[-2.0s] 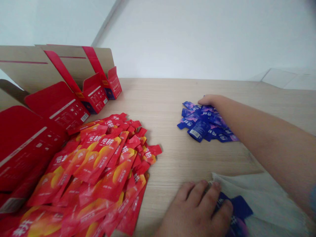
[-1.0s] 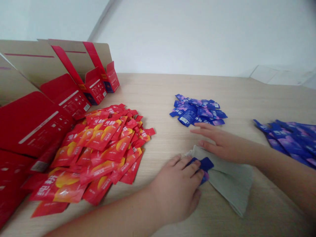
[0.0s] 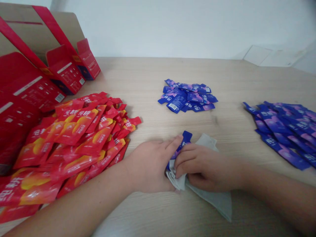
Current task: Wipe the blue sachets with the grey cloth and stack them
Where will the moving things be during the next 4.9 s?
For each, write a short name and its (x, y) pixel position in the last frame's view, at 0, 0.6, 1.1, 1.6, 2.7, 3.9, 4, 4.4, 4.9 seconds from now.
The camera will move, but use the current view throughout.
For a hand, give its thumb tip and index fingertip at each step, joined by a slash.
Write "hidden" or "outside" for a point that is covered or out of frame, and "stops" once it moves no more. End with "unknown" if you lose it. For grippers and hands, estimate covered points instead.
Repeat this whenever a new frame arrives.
grey cloth: (207, 186) (210, 187) (212, 167) (208, 179) (210, 168) (214, 185) (213, 180) (209, 163) (210, 179)
blue sachet: (178, 155) (178, 155) (181, 164) (177, 162) (181, 161) (179, 151) (178, 152) (181, 156) (179, 151)
left hand: (181, 194)/(182, 139) (184, 191)/(183, 138) (186, 194)/(181, 132) (184, 182)/(181, 137) (188, 185)/(180, 134) (185, 183)/(179, 133) (186, 182)/(179, 133) (184, 179)/(176, 133) (185, 177)/(178, 131)
right hand: (189, 177)/(180, 185) (179, 181)/(176, 181) (185, 145)/(179, 141) (181, 164)/(179, 164) (183, 148)/(178, 150) (188, 179)/(182, 180) (184, 172)/(179, 172) (184, 140)/(181, 137) (181, 161)/(177, 163)

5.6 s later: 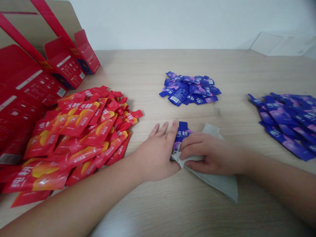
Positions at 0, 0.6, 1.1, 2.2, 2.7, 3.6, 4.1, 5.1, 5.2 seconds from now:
grey cloth: (213, 174) (209, 154) (211, 156) (207, 144) (206, 144) (208, 141) (207, 142) (213, 176) (214, 173)
blue sachet: (181, 140) (184, 146) (183, 144) (176, 148) (170, 151) (179, 134) (176, 140) (179, 145) (180, 145)
left hand: (180, 164)/(178, 125) (184, 162)/(179, 125) (181, 158)/(179, 126) (187, 170)/(179, 150) (187, 175)/(176, 137) (175, 153)/(186, 144) (183, 158)/(179, 137) (188, 173)/(182, 133) (189, 172)/(181, 134)
right hand: (188, 165)/(182, 166) (190, 134)/(186, 131) (186, 138)/(180, 137) (198, 121)/(195, 117) (197, 122)/(194, 119) (200, 117)/(199, 114) (199, 119)/(196, 115) (186, 156)/(180, 158) (187, 152)/(182, 152)

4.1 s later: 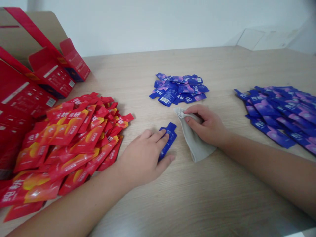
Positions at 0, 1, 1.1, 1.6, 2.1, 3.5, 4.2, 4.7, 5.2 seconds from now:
grey cloth: (196, 140) (206, 174) (207, 170) (205, 176) (207, 160) (207, 158) (208, 161) stops
blue sachet: (167, 140) (171, 145) (171, 145) (170, 143) (174, 145) stops
left hand: (174, 157)/(170, 137) (179, 171)/(173, 133) (180, 170)/(172, 134) (176, 165)/(171, 128) (178, 165)/(170, 126) (177, 163)/(172, 126) (175, 164)/(171, 126) (177, 164)/(172, 127) (179, 160)/(172, 128)
right hand: (187, 118)/(184, 114) (176, 155)/(171, 157) (177, 151)/(172, 151) (178, 161)/(170, 161) (177, 140)/(172, 140) (177, 157)/(170, 150) (181, 141)/(178, 142) (177, 139)/(173, 141) (178, 142)/(175, 143)

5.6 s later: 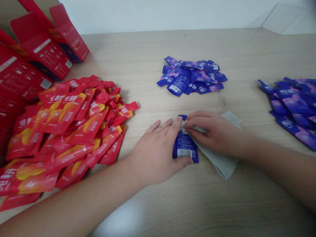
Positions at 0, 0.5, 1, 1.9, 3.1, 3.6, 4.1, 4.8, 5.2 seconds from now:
grey cloth: (218, 155) (220, 166) (219, 167) (216, 145) (212, 142) (212, 142) (212, 142) (224, 126) (230, 125)
blue sachet: (185, 142) (183, 141) (184, 141) (173, 125) outside outside hidden hidden hidden
blue sachet: hidden hidden hidden hidden hidden (193, 56) (178, 97) (178, 136) (176, 137)
left hand: (192, 160)/(183, 121) (190, 163)/(184, 121) (188, 162)/(183, 121) (162, 144)/(174, 123) (198, 76)/(197, 66) (192, 67)/(190, 60) (181, 100)/(176, 94) (188, 157)/(176, 126) (185, 167)/(181, 116)
right hand: (189, 131)/(184, 131) (187, 151)/(185, 154) (191, 145)/(188, 145) (192, 121)/(188, 116) (310, 99)/(313, 99) outside outside (198, 115)/(199, 109) (201, 116)/(199, 112)

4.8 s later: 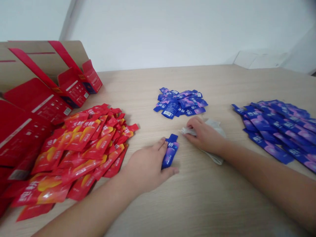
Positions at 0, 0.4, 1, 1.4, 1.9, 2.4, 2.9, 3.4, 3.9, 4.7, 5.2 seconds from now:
grey cloth: (208, 142) (213, 141) (206, 168) (205, 163) (206, 158) (207, 178) (202, 157) (207, 160) (209, 182) (206, 167) (206, 168)
blue sachet: (170, 151) (168, 152) (179, 163) (179, 158) (179, 158) (176, 155) (179, 158) (179, 158) (177, 155) (180, 158) (179, 158)
left hand: (178, 169)/(169, 142) (176, 179)/(171, 134) (188, 188)/(177, 137) (184, 173)/(175, 138) (183, 178)/(173, 137) (183, 178)/(173, 137) (184, 180)/(173, 137) (183, 183)/(174, 138) (182, 181)/(174, 138) (188, 177)/(175, 138) (184, 177)/(176, 138)
right hand: (187, 133)/(186, 128) (189, 133)/(188, 130) (181, 157)/(172, 155) (183, 147)/(177, 143) (182, 142)/(177, 140) (181, 170)/(174, 170) (184, 142)/(179, 136) (182, 146)/(175, 145) (186, 177)/(179, 180) (181, 149)/(176, 145) (182, 158)/(174, 158)

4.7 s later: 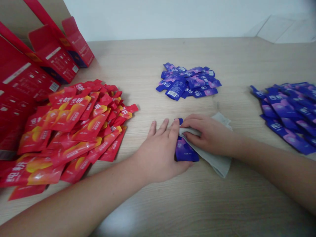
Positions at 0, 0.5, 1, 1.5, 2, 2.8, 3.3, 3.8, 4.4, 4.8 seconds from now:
grey cloth: (213, 154) (214, 155) (213, 162) (213, 148) (215, 167) (213, 159) (209, 139) (211, 154) (212, 141) (211, 139)
blue sachet: (185, 144) (183, 143) (181, 143) (185, 143) (181, 141) (180, 137) (184, 140) (184, 142) (174, 136) (175, 121)
left hand: (192, 163)/(180, 122) (188, 163)/(181, 122) (187, 163)/(180, 121) (188, 162)/(181, 120) (186, 161)/(182, 120) (189, 156)/(175, 117) (189, 156)/(172, 118) (191, 159)/(174, 121) (184, 157)/(186, 143) (167, 130)/(180, 111)
right hand: (186, 134)/(180, 130) (186, 144)/(178, 143) (188, 146)/(181, 143) (186, 129)/(180, 126) (188, 155)/(181, 156) (188, 146)/(181, 145) (190, 121)/(186, 118) (184, 138)/(177, 137) (187, 126)/(182, 113) (190, 121)/(187, 110)

